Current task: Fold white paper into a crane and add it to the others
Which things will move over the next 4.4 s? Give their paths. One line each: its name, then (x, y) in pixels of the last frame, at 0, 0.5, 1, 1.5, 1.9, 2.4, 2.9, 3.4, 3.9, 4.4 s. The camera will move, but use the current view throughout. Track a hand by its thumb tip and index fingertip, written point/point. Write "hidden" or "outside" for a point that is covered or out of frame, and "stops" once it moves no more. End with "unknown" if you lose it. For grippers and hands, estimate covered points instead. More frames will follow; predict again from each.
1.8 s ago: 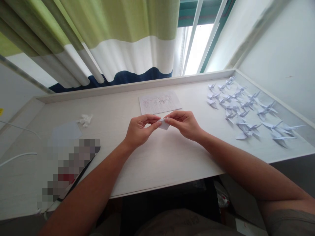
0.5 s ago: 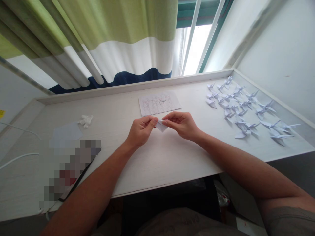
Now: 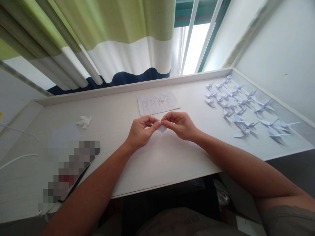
left hand: (163, 124)/(160, 124) (162, 121)/(160, 123) (160, 119)/(158, 122) (159, 130)/(158, 127) (158, 129)/(161, 131) (160, 135)/(161, 136) (158, 126)/(158, 126) (158, 125)/(159, 124) (164, 126)/(159, 122) (161, 127)/(161, 125)
right hand: (160, 122)/(162, 125) (160, 121)/(162, 124) (160, 124)/(159, 124) (162, 126)/(162, 128) (163, 135)/(160, 136) (164, 134)/(163, 136) (163, 128)/(164, 131) (160, 127)/(160, 126) (161, 123)/(166, 126) (160, 122)/(162, 124)

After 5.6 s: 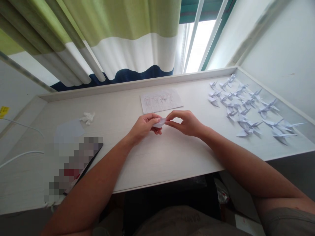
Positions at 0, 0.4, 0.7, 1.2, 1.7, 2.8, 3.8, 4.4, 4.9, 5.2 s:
left hand: (161, 119)/(163, 121) (165, 116)/(165, 120) (167, 120)/(162, 119) (169, 125)/(169, 120) (169, 125)/(168, 123) (167, 123)/(165, 125) (169, 122)/(165, 118) (166, 123)/(167, 122) (168, 121)/(164, 120) (170, 123)/(165, 121)
right hand: (166, 123)/(167, 124) (166, 120)/(170, 120) (166, 117)/(171, 114) (168, 118)/(168, 119) (163, 118)/(167, 122) (167, 110)/(167, 116) (162, 122)/(165, 121) (168, 123)/(168, 125) (164, 120)/(162, 119) (164, 119)/(165, 121)

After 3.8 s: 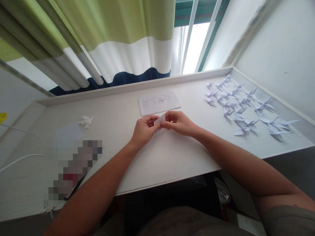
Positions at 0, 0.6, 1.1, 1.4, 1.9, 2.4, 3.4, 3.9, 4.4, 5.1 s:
right hand: (160, 124)/(163, 123) (166, 125)/(166, 126) (161, 122)/(160, 121) (161, 120)/(163, 123) (165, 119)/(164, 121) (166, 127)/(160, 128) (165, 124)/(164, 118) (166, 125)/(163, 122) (164, 123)/(170, 127) (161, 124)/(167, 129)

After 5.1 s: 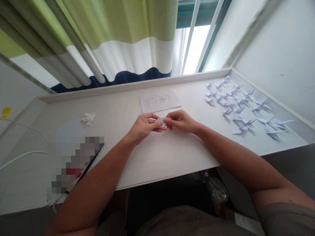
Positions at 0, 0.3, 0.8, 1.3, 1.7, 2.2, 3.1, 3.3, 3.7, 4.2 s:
partly folded white origami paper: (161, 122) (162, 120) (163, 117) (161, 118) (159, 117) (159, 119) (158, 120) (161, 117) stops
left hand: (168, 122)/(160, 121) (165, 119)/(160, 118) (161, 119)/(158, 116) (164, 119)/(162, 120) (163, 116)/(160, 117) (162, 122)/(159, 120) (159, 118)/(158, 120) (162, 119)/(162, 118) (162, 122)/(163, 115) (163, 124)/(162, 115)
right hand: (163, 121)/(168, 127) (163, 119)/(166, 123) (169, 118)/(164, 112) (163, 118)/(164, 108) (162, 120)/(163, 122) (162, 122)/(161, 121) (163, 126)/(160, 130) (164, 124)/(161, 126) (163, 123)/(164, 124) (164, 122)/(165, 124)

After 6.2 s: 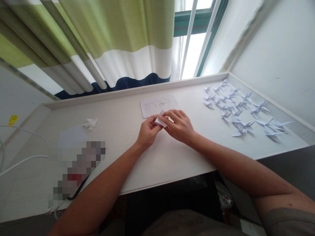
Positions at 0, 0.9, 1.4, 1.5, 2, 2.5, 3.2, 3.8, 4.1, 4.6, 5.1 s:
left hand: (165, 125)/(164, 117) (163, 120)/(164, 118) (162, 120)/(164, 118) (161, 119)/(163, 117) (163, 118)/(159, 119) (164, 120)/(159, 121) (159, 117)/(156, 119) (160, 119)/(159, 120) (160, 125)/(160, 118) (165, 125)/(166, 118) (165, 125)/(167, 118)
right hand: (163, 122)/(156, 120) (162, 121)/(161, 122) (164, 122)/(162, 124) (163, 122)/(162, 124) (161, 120)/(162, 119) (161, 122)/(164, 126) (164, 125)/(161, 122) (163, 130)/(158, 124) (164, 128)/(158, 122) (165, 126)/(163, 124) (166, 127)/(163, 123)

